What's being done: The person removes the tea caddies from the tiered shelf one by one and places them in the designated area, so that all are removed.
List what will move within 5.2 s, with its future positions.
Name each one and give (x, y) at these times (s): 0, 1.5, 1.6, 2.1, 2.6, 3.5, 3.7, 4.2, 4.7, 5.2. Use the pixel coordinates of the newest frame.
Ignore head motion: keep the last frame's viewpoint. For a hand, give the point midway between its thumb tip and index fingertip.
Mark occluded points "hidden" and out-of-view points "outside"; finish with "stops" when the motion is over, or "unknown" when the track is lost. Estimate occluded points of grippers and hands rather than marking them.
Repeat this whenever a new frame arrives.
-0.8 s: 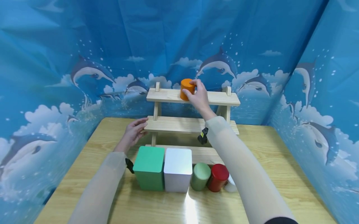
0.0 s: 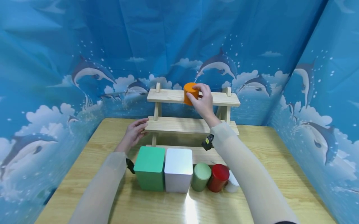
orange cylindrical tea caddy: (191, 94) (200, 104) (201, 105) (205, 112) (214, 118) (231, 133) (235, 137) (246, 148) (254, 158) (255, 170)
right hand: (190, 90) (200, 102) (200, 103) (206, 111) (215, 118) (234, 134) (238, 138) (249, 150) (257, 160) (258, 171)

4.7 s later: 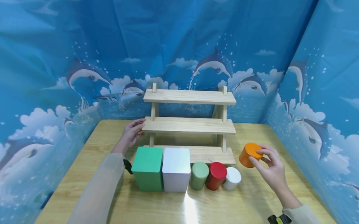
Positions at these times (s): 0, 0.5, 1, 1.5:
orange cylindrical tea caddy: (251, 155) (252, 167) (249, 174) (247, 178)
right hand: (254, 157) (255, 169) (251, 177) (249, 180)

